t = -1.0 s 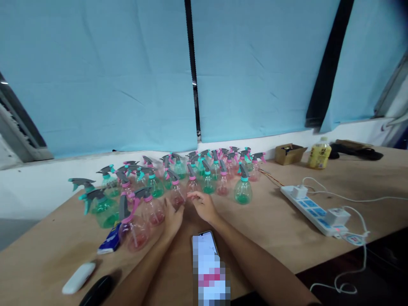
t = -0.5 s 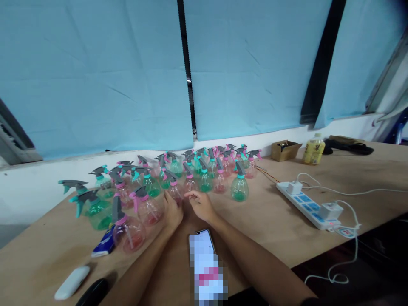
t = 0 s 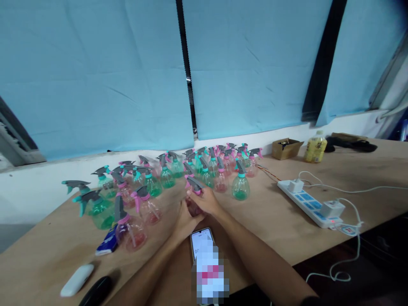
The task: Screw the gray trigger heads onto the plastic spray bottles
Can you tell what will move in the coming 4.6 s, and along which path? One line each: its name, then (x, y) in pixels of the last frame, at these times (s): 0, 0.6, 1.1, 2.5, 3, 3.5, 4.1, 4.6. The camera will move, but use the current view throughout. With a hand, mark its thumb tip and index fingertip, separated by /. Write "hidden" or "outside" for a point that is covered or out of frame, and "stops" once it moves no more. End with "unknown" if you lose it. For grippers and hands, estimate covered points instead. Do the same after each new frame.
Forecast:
pink spray bottle with gray trigger: (195, 201) (205, 206) (202, 208) (199, 209) (187, 205) (176, 204) (164, 190) (164, 190)
pink spray bottle with gray trigger: (190, 176) (190, 176) (190, 176) (190, 176) (190, 176) (190, 176) (190, 184) (195, 194)
right hand: (190, 193)/(190, 186) (198, 196)/(194, 197) (197, 196)/(193, 198) (195, 196)/(189, 196) (190, 197)/(189, 192) (189, 201)/(184, 190) (188, 178)/(194, 166) (192, 184)/(189, 181)

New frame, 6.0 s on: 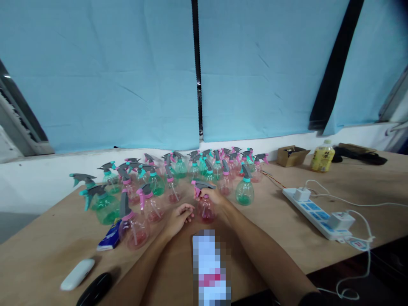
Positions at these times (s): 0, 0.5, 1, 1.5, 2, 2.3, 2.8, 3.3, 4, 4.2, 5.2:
pink spray bottle with gray trigger: (207, 205) (207, 205) (203, 203) (198, 197) (195, 192) (194, 190) (193, 185) stops
green spray bottle with gray trigger: (210, 177) (210, 177) (210, 177) (210, 177) (210, 177) (210, 177) (210, 177) (208, 179) (206, 194) (203, 199) (202, 206)
left hand: (193, 209)/(194, 211) (193, 209)/(194, 211) (192, 209)/(193, 209) (191, 207)/(189, 205) (192, 208)/(193, 203) (193, 208)/(193, 201) (194, 208)/(194, 203) (193, 208)/(195, 207) (193, 208)/(195, 208) (192, 206)/(194, 209) (191, 206)/(191, 215)
right hand: (202, 194)/(198, 195) (201, 194)/(197, 194) (197, 193)/(195, 192) (198, 194)/(194, 190) (193, 191)/(195, 182) (194, 193)/(196, 179) (192, 190)/(196, 178) (206, 168)/(211, 158) (205, 180)/(204, 172) (199, 185)/(197, 180) (195, 193)/(193, 195)

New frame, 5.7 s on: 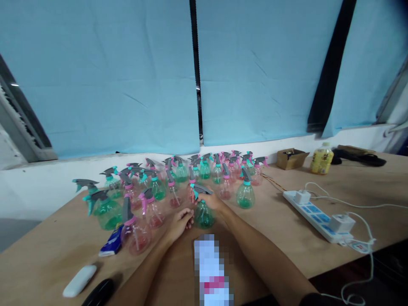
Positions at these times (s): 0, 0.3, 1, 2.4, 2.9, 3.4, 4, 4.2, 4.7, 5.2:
green spray bottle with gray trigger: (204, 210) (204, 210) (204, 208) (211, 185) stops
pink spray bottle with gray trigger: (226, 185) (226, 185) (226, 185) (226, 185) (228, 182) (225, 186) (209, 209) stops
right hand: (198, 198)/(193, 200) (197, 198)/(193, 200) (199, 194)/(195, 193) (217, 187)/(221, 179) (222, 183)/(232, 172) (220, 184)/(231, 174) (201, 197)/(197, 195) (200, 199)/(195, 198) stops

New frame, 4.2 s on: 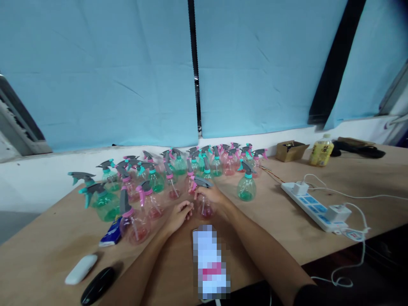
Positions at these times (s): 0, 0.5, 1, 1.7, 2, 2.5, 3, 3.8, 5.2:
pink spray bottle with gray trigger: (205, 201) (205, 200) (205, 201) (204, 201) (205, 201) (220, 189) (222, 184) (225, 176) (226, 176)
round green spray bottle with gray trigger: (247, 185) (247, 185) (247, 185) (247, 185) (247, 185) (247, 185) (247, 185) (247, 185) (229, 196)
right hand: (198, 191)/(193, 190) (199, 191)/(194, 191) (199, 191)/(194, 191) (199, 191)/(194, 191) (198, 191)/(194, 191) (216, 178)/(217, 168) (219, 181)/(224, 169) (223, 178)/(228, 167) (226, 182)/(221, 176)

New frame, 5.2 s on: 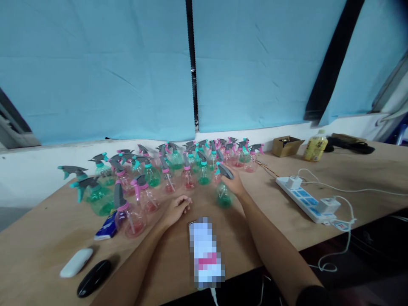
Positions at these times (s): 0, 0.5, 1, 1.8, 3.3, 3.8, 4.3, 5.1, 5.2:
round green spray bottle with gray trigger: (224, 190) (201, 196) (201, 198) (200, 198) (235, 181) (237, 179) stops
round pink spray bottle with gray trigger: (130, 217) (130, 217) (130, 217) (130, 217) (130, 217) (139, 222) (147, 227) (194, 194) (197, 193)
left hand: (191, 199)/(191, 205) (186, 196)/(184, 203) (187, 197)/(185, 204) (188, 197)/(186, 204) (170, 197)/(170, 202) unknown
right hand: (222, 176)/(217, 171) (193, 186)/(186, 183) (193, 188)/(185, 184) (193, 189)/(185, 185) (233, 169)/(236, 162) (235, 169)/(239, 161) (233, 169)/(244, 160) (193, 187)/(200, 164) (192, 185)/(196, 164)

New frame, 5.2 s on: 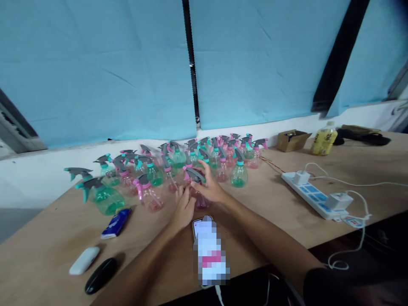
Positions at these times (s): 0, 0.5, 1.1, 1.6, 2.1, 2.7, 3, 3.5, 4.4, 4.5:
round pink spray bottle with gray trigger: (200, 190) (202, 191) (202, 192) (202, 192) (202, 192) (202, 192) (202, 192) (199, 191) (161, 191) (154, 199)
left hand: (192, 196)/(195, 184) (183, 194)/(185, 194) (184, 197)/(185, 199) (184, 199)/(186, 200) (184, 198)/(186, 200) (185, 199)/(187, 201) (185, 200)/(187, 202) (181, 198)/(184, 197) (191, 215)/(198, 213) (191, 216)/(198, 214)
right hand: (194, 182)/(197, 161) (191, 181)/(185, 175) (194, 184)/(187, 182) (195, 185)/(191, 185) (194, 184)/(187, 181) (195, 183)/(188, 179) (194, 184)/(188, 181) (191, 180)/(190, 173) (158, 187)/(159, 186) (152, 191)/(155, 190)

